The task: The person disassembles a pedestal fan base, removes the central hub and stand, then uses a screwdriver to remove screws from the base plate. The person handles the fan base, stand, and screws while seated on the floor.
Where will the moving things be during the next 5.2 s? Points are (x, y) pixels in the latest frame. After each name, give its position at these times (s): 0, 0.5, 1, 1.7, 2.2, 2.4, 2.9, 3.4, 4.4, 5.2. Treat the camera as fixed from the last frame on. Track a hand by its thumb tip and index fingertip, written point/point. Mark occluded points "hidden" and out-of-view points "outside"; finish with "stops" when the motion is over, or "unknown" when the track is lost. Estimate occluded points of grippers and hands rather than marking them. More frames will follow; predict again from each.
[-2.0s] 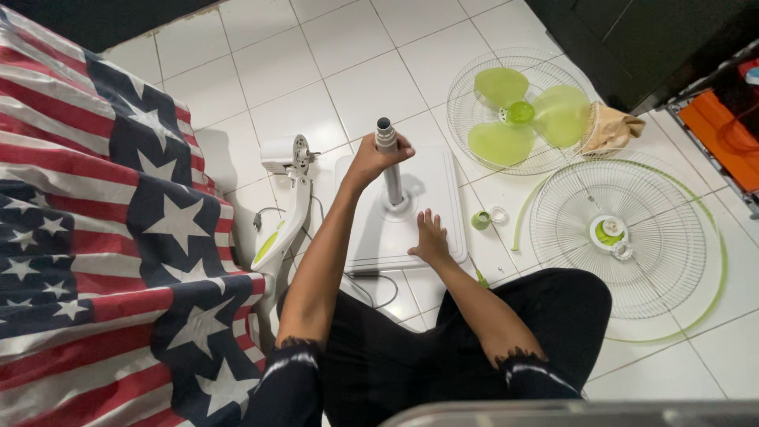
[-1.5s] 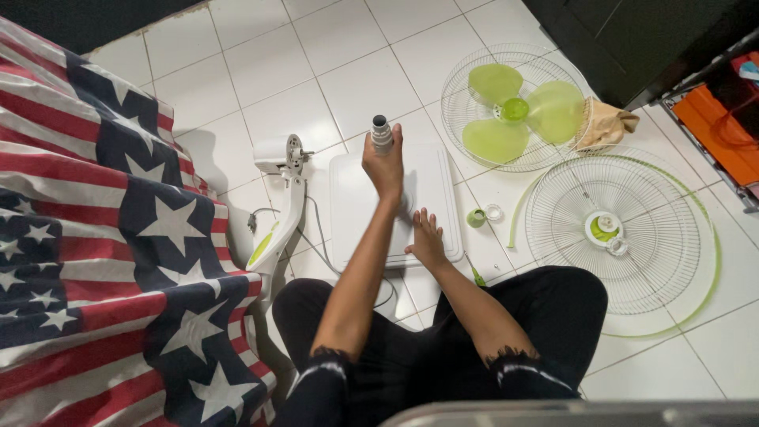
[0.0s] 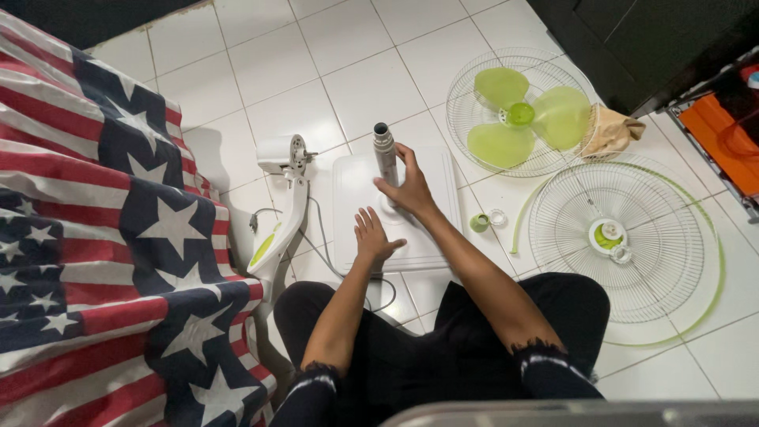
white fan stand pole: (388, 166) (389, 162) (372, 90) (424, 136) (438, 171) (429, 172) (431, 174) (414, 191) (381, 124) (367, 121)
left hand: (402, 242)/(366, 211) (406, 248)/(368, 212) (405, 248)/(369, 212) (386, 220)/(376, 194) (414, 216)/(436, 225) (412, 216)/(435, 223) (428, 210)/(442, 215) (417, 220)/(421, 228) (380, 251)/(370, 214) (385, 253)/(373, 214)
right hand: (378, 182)/(396, 148) (374, 156)/(381, 162) (350, 92)/(359, 100) (403, 110)/(411, 121) (435, 108)/(439, 111) (438, 150)/(444, 134) (433, 274)/(441, 253) (416, 269)/(416, 261) (429, 125)/(426, 115) (430, 138)/(426, 134)

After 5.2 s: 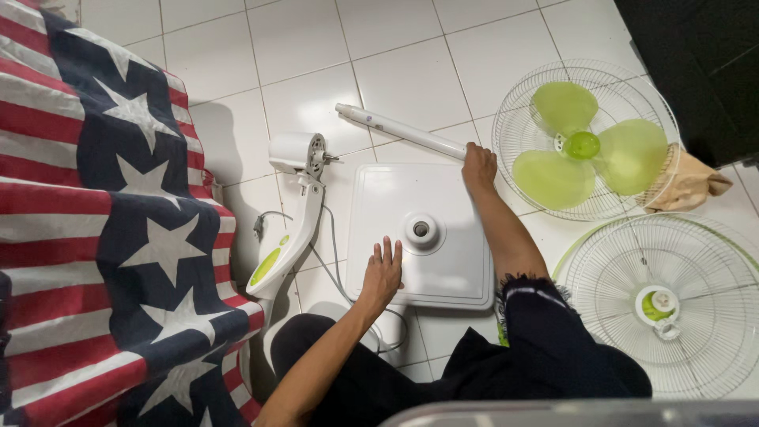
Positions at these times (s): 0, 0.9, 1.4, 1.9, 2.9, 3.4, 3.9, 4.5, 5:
white fan stand pole: (406, 132) (419, 124) stops
square fan base: (421, 236) (421, 236) (421, 236) (421, 227) (419, 241) (421, 262) (416, 232) (422, 219) (414, 227)
left hand: (403, 285)/(396, 242) (400, 283)/(395, 242) (398, 278)/(352, 248) (380, 265)/(343, 262) (346, 259)/(328, 246) (338, 296)/(314, 272) (349, 252)/(314, 225) (371, 232)/(366, 207) (376, 181)/(374, 169)
right hand: (474, 158)/(470, 152) (484, 224)/(487, 224) (478, 283)/(502, 276) (473, 284)/(497, 279) (500, 288)/(511, 264) (498, 321)/(518, 276) (518, 242)/(528, 226) (526, 228)/(523, 214) (507, 207)/(508, 201)

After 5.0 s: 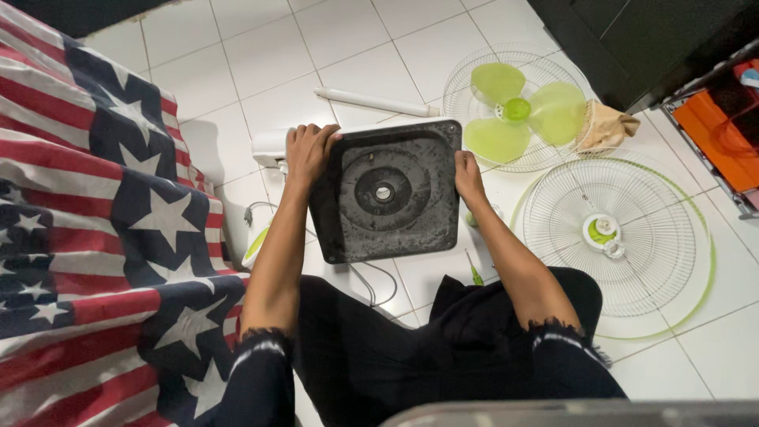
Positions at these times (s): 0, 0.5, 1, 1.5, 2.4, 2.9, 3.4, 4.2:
green-handled screwdriver: (476, 274) (476, 274) (476, 274) (476, 274) (476, 274) (475, 266) (491, 251) (469, 261)
left hand: (339, 136)/(336, 129) (343, 136)/(338, 125) (338, 139)/(343, 133) (356, 197)/(340, 168) (349, 236)/(333, 202) (413, 254)/(419, 238) (400, 245)/(407, 238) (399, 259)/(398, 238)
right hand: (457, 154)/(459, 153) (448, 204)/(458, 205) (451, 203)/(461, 207) (454, 201)/(464, 207) (465, 215)/(477, 208) (474, 279)/(482, 273) (489, 249)/(496, 247) (469, 266)/(470, 262)

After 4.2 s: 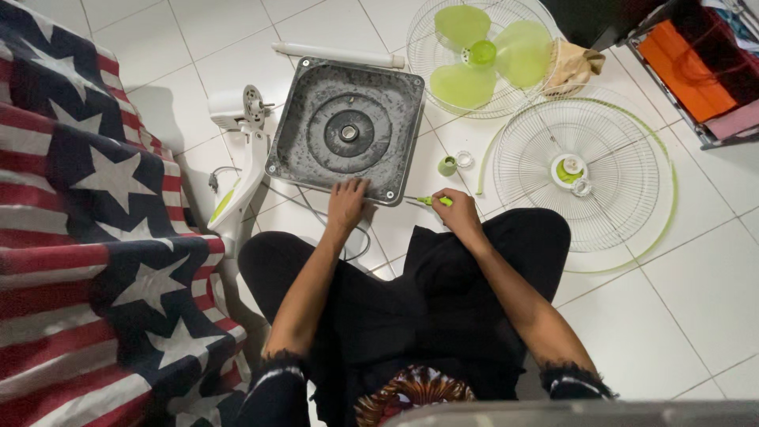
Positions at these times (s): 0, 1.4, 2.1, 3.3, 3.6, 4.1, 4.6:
green-handled screwdriver: (435, 200) (392, 189) (396, 184) (395, 170) (395, 165) (397, 165) (401, 162)
left hand: (368, 203)/(366, 182) (391, 204)/(380, 186) (395, 200)/(384, 190) (393, 174)/(392, 164) (394, 169)/(390, 153) (395, 168)/(395, 154) (373, 199)/(369, 178)
right hand: (433, 201)/(435, 198) (391, 175)/(401, 176) (397, 177)/(398, 173) (392, 181)/(398, 168) (394, 173)/(395, 162) (389, 174)/(399, 158) (394, 169)/(400, 149)

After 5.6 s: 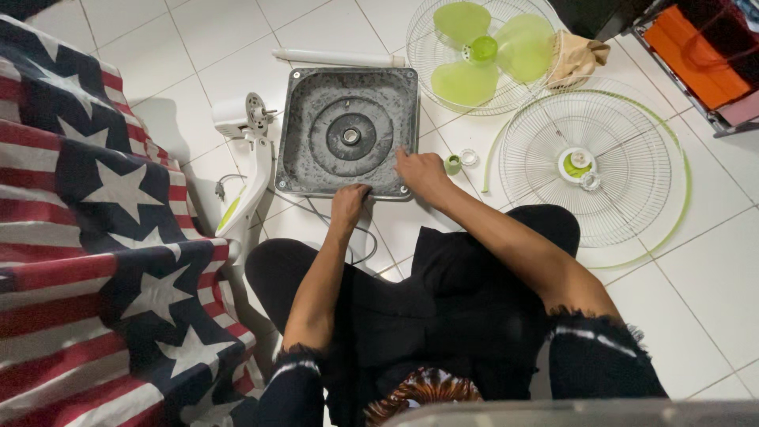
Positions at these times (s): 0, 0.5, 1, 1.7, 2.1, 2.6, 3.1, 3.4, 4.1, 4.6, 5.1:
right hand: (396, 165)/(404, 155) (394, 172)/(402, 166) (390, 177)/(399, 162) (390, 179)/(403, 162) (399, 178)/(395, 169) (399, 172)/(397, 164) (387, 171)/(398, 161) (397, 171)/(398, 161) (401, 174)/(399, 168) (391, 171)/(394, 160) (394, 173)/(405, 171)

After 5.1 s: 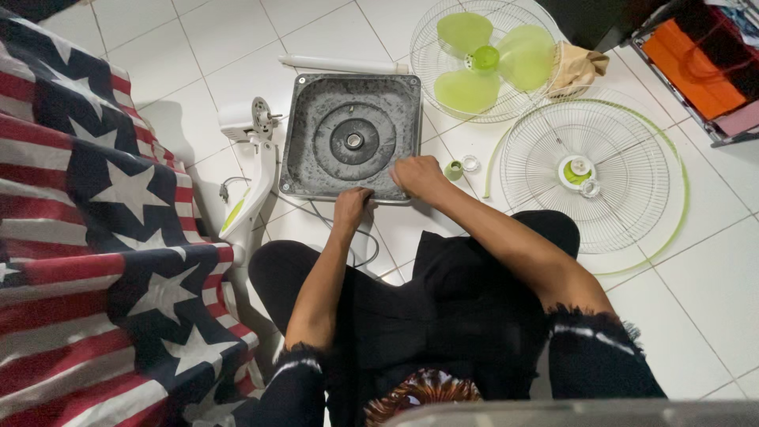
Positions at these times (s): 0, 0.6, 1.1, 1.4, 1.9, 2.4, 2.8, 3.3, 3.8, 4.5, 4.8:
green-handled screwdriver: (406, 177) (407, 172) (410, 167) stops
right hand: (394, 174)/(405, 172) (399, 170)/(404, 162) (396, 165)/(410, 158) (406, 168)/(407, 157) (405, 168)/(405, 149) (400, 165)/(407, 155) (403, 170)/(401, 157) (410, 175)/(406, 160) (410, 168)/(409, 156) (410, 167)/(408, 152) (407, 165)/(407, 149)

